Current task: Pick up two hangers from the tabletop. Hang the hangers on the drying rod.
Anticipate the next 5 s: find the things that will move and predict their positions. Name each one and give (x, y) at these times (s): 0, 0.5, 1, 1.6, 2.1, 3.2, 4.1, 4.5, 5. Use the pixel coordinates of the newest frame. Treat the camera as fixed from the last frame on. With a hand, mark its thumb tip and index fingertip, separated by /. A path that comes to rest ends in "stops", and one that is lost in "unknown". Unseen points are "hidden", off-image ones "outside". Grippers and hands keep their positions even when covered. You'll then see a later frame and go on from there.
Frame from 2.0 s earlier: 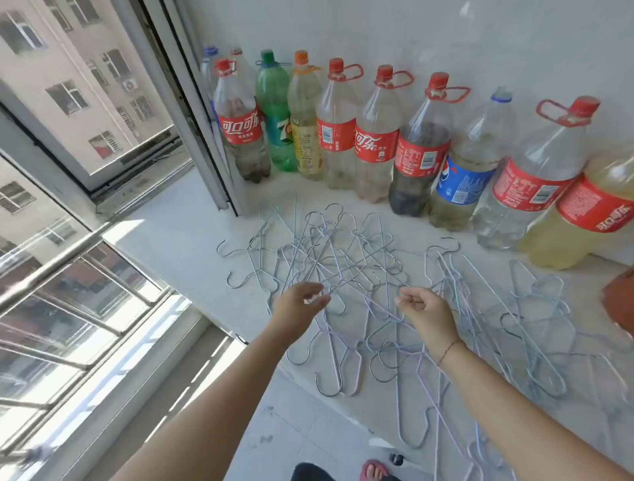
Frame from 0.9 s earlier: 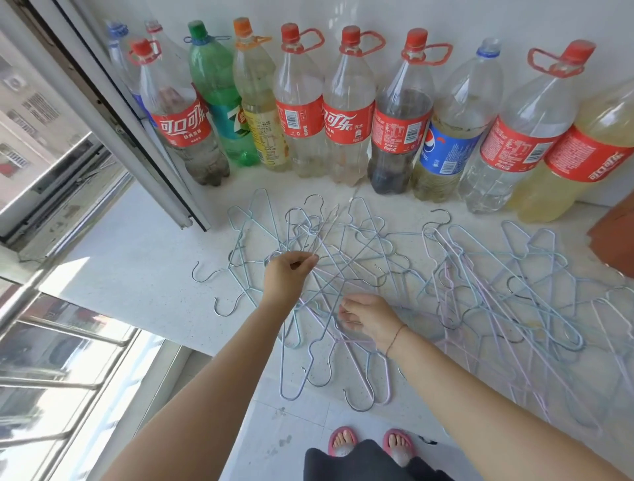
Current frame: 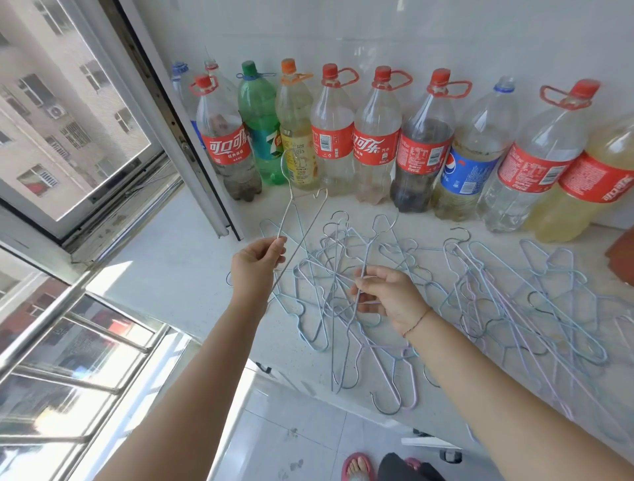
white wire hanger: (294, 233) (295, 236) (290, 268) outside hidden hidden hidden hidden hidden
pale blue wire hanger: (357, 293) (374, 290) (391, 293) outside hidden hidden hidden hidden hidden
left hand: (281, 240)/(283, 240) (282, 244)/(283, 244) (277, 284)/(278, 278) outside unknown
right hand: (356, 281)/(352, 274) (376, 281)/(370, 273) (392, 280)/(385, 271) outside unknown

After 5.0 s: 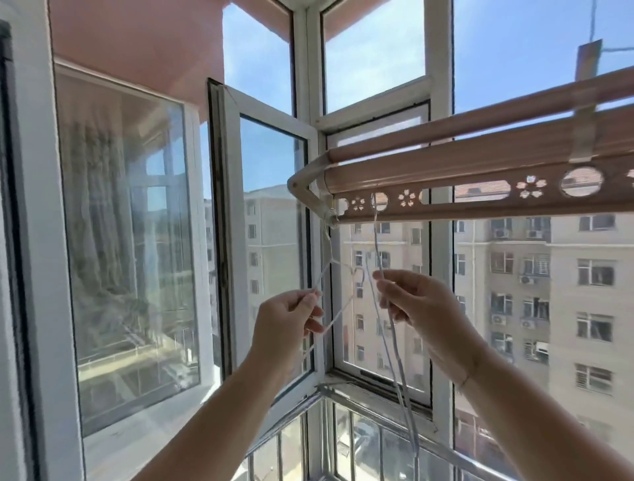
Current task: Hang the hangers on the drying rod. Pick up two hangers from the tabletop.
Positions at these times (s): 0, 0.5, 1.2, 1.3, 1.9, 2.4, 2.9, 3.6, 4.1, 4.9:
white wire hanger: (329, 295) (341, 288) (323, 302) (323, 302) hidden hidden hidden hidden hidden hidden
pale blue wire hanger: (386, 312) (390, 309) (371, 329) (371, 329) hidden hidden hidden hidden hidden hidden
left hand: (310, 298)/(321, 294) (329, 284)/(340, 283) (350, 380)/(361, 391) (412, 425)/(421, 428) unknown
right hand: (378, 284)/(372, 274) (384, 286)/(378, 281) (507, 400)/(509, 379) (567, 440)/(574, 414) unknown

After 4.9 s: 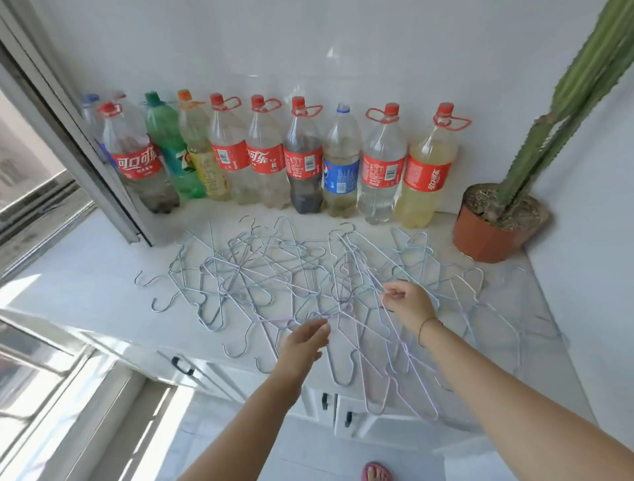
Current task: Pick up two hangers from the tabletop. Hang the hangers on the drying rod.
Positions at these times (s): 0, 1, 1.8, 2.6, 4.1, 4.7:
pink wire hanger: (352, 307) (357, 304) (339, 287) hidden hidden hidden
teal wire hanger: (388, 273) (404, 282) (377, 263) hidden hidden hidden
left hand: (329, 328)/(332, 324) (366, 316)/(371, 316) (339, 274)/(337, 264) unknown
right hand: (382, 297)/(383, 289) (394, 265)/(394, 263) (360, 236)/(358, 235) unknown

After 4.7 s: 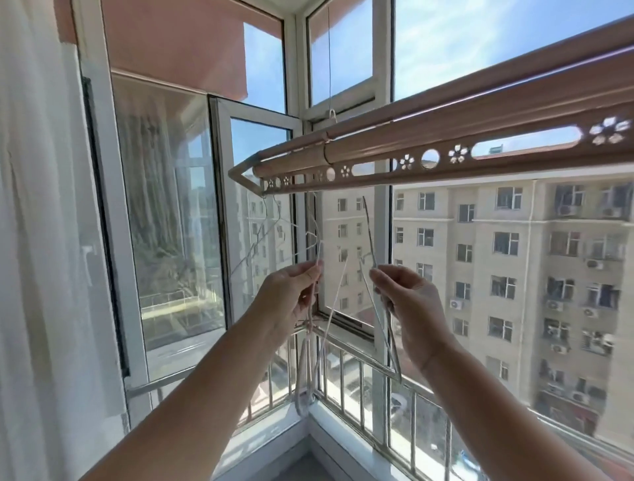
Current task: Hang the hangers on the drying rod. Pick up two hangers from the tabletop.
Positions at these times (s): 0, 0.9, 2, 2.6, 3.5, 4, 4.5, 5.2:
pink wire hanger: (317, 303) (292, 249) (290, 248) hidden hidden hidden hidden hidden
teal wire hanger: (376, 298) (331, 253) (341, 250) hidden hidden hidden hidden hidden
left hand: (318, 272)/(325, 266) (292, 230)/(299, 229) (341, 361)/(352, 354) outside unknown
right hand: (370, 274)/(369, 270) (322, 227)/(325, 225) (399, 362)/(423, 353) unknown

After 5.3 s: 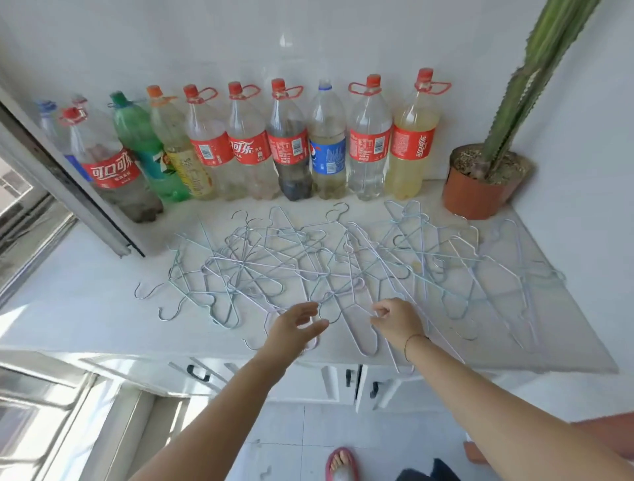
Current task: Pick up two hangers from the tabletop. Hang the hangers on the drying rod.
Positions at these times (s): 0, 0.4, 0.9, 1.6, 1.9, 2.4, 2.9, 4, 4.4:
teal wire hanger: (322, 253) (322, 253) (329, 248) (341, 233) (313, 235) (202, 314) outside hidden hidden
pink wire hanger: (394, 283) (394, 283) (403, 275) (424, 258) (408, 245) (342, 275) outside hidden hidden
left hand: (326, 322)/(320, 306) (321, 283)/(317, 277) (337, 239)/(341, 242) (350, 206)/(354, 206) (316, 204)/(324, 202) (199, 304)/(204, 301) unknown
right hand: (372, 321)/(369, 318) (381, 314)/(376, 314) (396, 280)/(395, 277) (427, 231)/(424, 230) (412, 219)/(409, 220) (334, 249)/(333, 255) outside unknown

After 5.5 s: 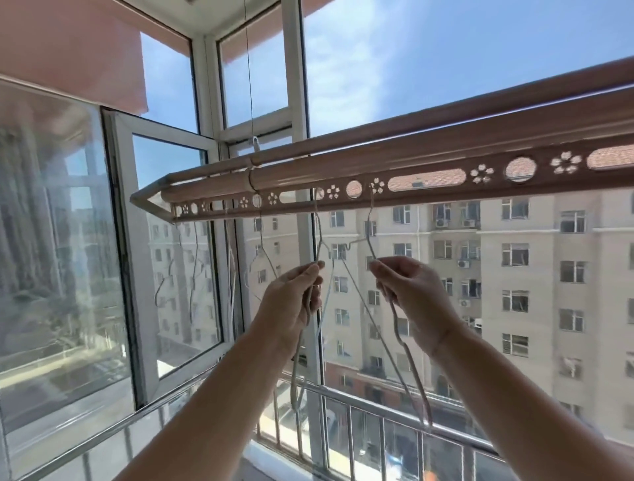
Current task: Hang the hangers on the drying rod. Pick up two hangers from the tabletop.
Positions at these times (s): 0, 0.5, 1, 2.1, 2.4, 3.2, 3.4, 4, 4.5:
teal wire hanger: (317, 293) (297, 287) (299, 290) hidden hidden hidden hidden hidden hidden
pink wire hanger: (378, 307) (359, 304) (364, 298) hidden hidden hidden hidden hidden hidden
left hand: (318, 272)/(328, 267) (301, 266)/(309, 268) (264, 318)/(275, 319) unknown
right hand: (370, 264)/(368, 265) (349, 260)/(348, 265) (378, 295)/(372, 304) unknown

